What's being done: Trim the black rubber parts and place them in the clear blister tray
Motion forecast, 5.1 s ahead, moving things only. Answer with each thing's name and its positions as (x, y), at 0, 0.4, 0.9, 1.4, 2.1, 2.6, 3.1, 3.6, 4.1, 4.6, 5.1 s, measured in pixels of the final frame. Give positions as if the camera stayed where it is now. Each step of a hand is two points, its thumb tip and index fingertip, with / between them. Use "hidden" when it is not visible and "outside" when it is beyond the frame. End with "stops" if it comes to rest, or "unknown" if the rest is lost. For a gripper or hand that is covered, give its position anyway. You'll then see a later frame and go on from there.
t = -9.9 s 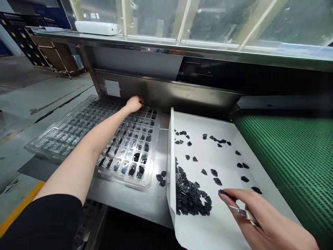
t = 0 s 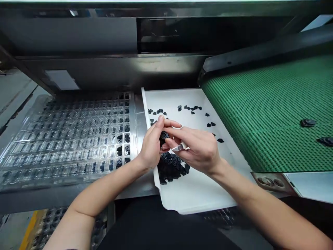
metal trimming knife: (180, 147) (196, 137) (194, 137) (190, 136) (200, 135) (198, 130) (185, 127) (184, 133) (184, 133) (187, 134) (183, 133)
black rubber part: (163, 137) (175, 128) (173, 129) hidden hidden (176, 132) (168, 124) (172, 128) stops
left hand: (164, 114)/(179, 127) (171, 127)/(175, 120) (172, 129)/(173, 123) (176, 133)/(177, 124) (175, 133)/(178, 124) (176, 135)/(175, 123) (168, 123)/(170, 118) (172, 127)/(173, 124) stops
right hand: (169, 139)/(163, 132) (177, 132)/(174, 125) (174, 136)/(175, 126) (175, 137)/(173, 131) (177, 134)/(174, 129) (180, 130)/(175, 131) (188, 128)/(178, 116) (178, 134)/(173, 120) (177, 136)/(174, 122) (181, 134)/(176, 119) (179, 136)/(173, 122)

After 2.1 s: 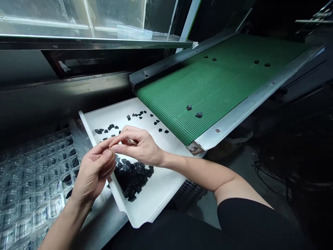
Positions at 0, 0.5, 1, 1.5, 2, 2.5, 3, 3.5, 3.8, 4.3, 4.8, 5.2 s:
metal trimming knife: (132, 142) (129, 138) (119, 140) (120, 145) (120, 146) (120, 146) (118, 146) (140, 137) (208, 111) (190, 105) (210, 96) (211, 99)
black rubber part: hidden (113, 148) (104, 143) (107, 146) (108, 148) (107, 148) (108, 149) (100, 148) (109, 148) (114, 150) stops
black rubber part: (189, 108) (189, 108) (189, 108) (189, 108) (189, 108) (189, 108) (189, 108) (189, 108) (189, 108) (181, 110) stops
left hand: (114, 149)/(118, 137) (114, 150)/(113, 139) (103, 143)/(106, 136) (105, 146)/(109, 142) (106, 147)/(109, 143) (104, 148)/(108, 142) (106, 148)/(109, 144) (100, 144)/(104, 141) (111, 146)/(111, 137) (118, 149)/(116, 143) (117, 152)/(113, 142) (119, 156)/(116, 143)
right hand: (110, 150)/(110, 146) (111, 146)/(112, 147) (120, 140)/(112, 132) (116, 149)/(107, 138) (116, 150)/(107, 140) (117, 148)/(105, 137) (117, 150)/(105, 140) (131, 142)/(129, 125) (189, 118)/(190, 111) (183, 112)/(181, 110) (178, 113)/(178, 112) (177, 116)/(180, 111)

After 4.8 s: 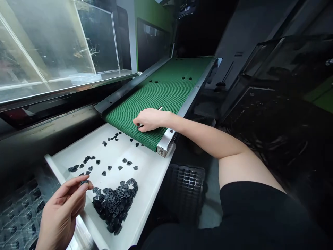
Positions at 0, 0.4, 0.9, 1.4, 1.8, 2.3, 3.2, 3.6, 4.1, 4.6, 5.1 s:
metal trimming knife: (158, 110) (159, 112) (160, 114) (120, 204) (125, 200) (125, 200) (101, 183) (92, 186) (102, 170) (100, 174) (99, 178)
black rubber part: (85, 183) (86, 184) (88, 185) (72, 189) hidden hidden hidden hidden hidden hidden hidden
black rubber part: (139, 126) (139, 127) (136, 133) outside hidden hidden (57, 228) (51, 217) (63, 191) (63, 197) (62, 203)
black rubber part: hidden hidden hidden hidden hidden hidden (88, 200) (75, 195) (83, 174) (79, 182) (79, 186)
left hand: (88, 184)/(86, 175) (89, 188)/(89, 176) (93, 189)/(93, 177) (72, 191)/(74, 181) outside (5, 184)/(0, 186) (70, 207)/(83, 190) (85, 199)/(85, 187) (70, 188)/(73, 183) (77, 185)/(83, 184) (89, 188)/(90, 177)
right hand: (141, 128)/(141, 127) (141, 131)/(142, 126) (141, 131)/(142, 128) (124, 189)/(105, 203) (126, 187)/(113, 198) (127, 187)/(115, 199) (92, 206)/(88, 198) (76, 199)/(79, 195) (86, 172)/(91, 179) (83, 180)/(97, 179) (82, 184)/(94, 186)

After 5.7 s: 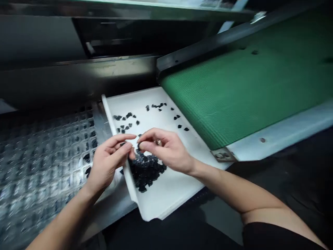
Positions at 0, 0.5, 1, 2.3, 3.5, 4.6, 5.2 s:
metal trimming knife: (156, 142) (160, 145) (162, 140) hidden (141, 146) (140, 148) (147, 148)
black rubber part: (140, 145) (140, 147) (139, 148) (126, 142) (132, 147) (132, 148) (141, 151)
left hand: (132, 143)/(134, 136) (136, 152)/(136, 149) (136, 152)/(137, 141) (123, 142)/(133, 135) (131, 146)/(133, 141) (131, 146)/(134, 142) (139, 152)/(145, 147)
right hand: (138, 143)/(138, 143) (138, 157)/(138, 152) (140, 150)/(142, 145) (149, 138)/(137, 133) (141, 148)/(134, 137) (142, 149)/(134, 141) (141, 153)/(134, 140)

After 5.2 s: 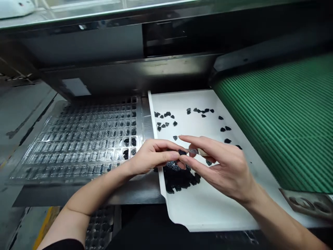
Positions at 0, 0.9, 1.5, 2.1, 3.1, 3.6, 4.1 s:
metal trimming knife: (193, 151) (185, 158) (191, 167) (207, 163) (211, 162) (195, 150) (191, 151)
black rubber part: hidden hidden hidden hidden (185, 159) (179, 148) (179, 147)
left hand: (182, 153)/(186, 150) (125, 96)/(123, 99) (142, 102)/(143, 98) (199, 157)/(193, 126) (184, 158)/(190, 159) (179, 149)/(183, 142) (181, 149)/(182, 141)
right hand: (183, 154)/(180, 139) (189, 154)/(178, 150) (193, 160)/(181, 154) (185, 166)/(181, 157) (189, 162)/(178, 148) (198, 152)/(185, 138) (190, 152)/(184, 138)

